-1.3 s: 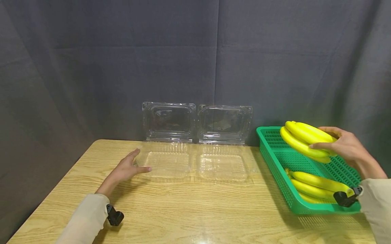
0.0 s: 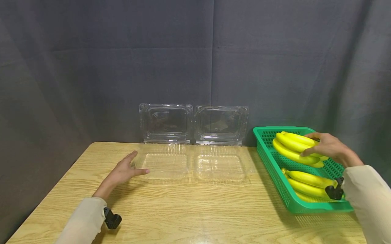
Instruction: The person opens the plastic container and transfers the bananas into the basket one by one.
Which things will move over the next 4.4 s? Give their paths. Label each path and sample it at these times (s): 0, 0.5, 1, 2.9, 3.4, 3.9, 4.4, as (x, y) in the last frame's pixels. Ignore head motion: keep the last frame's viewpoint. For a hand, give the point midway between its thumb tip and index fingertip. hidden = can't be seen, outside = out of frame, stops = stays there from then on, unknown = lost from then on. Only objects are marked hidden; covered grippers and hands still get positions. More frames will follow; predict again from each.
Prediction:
bunch of yellow bananas: (298, 149) (299, 152) (299, 155) (298, 160) stops
right hand: (297, 144) (297, 147) (296, 151) (297, 157) stops

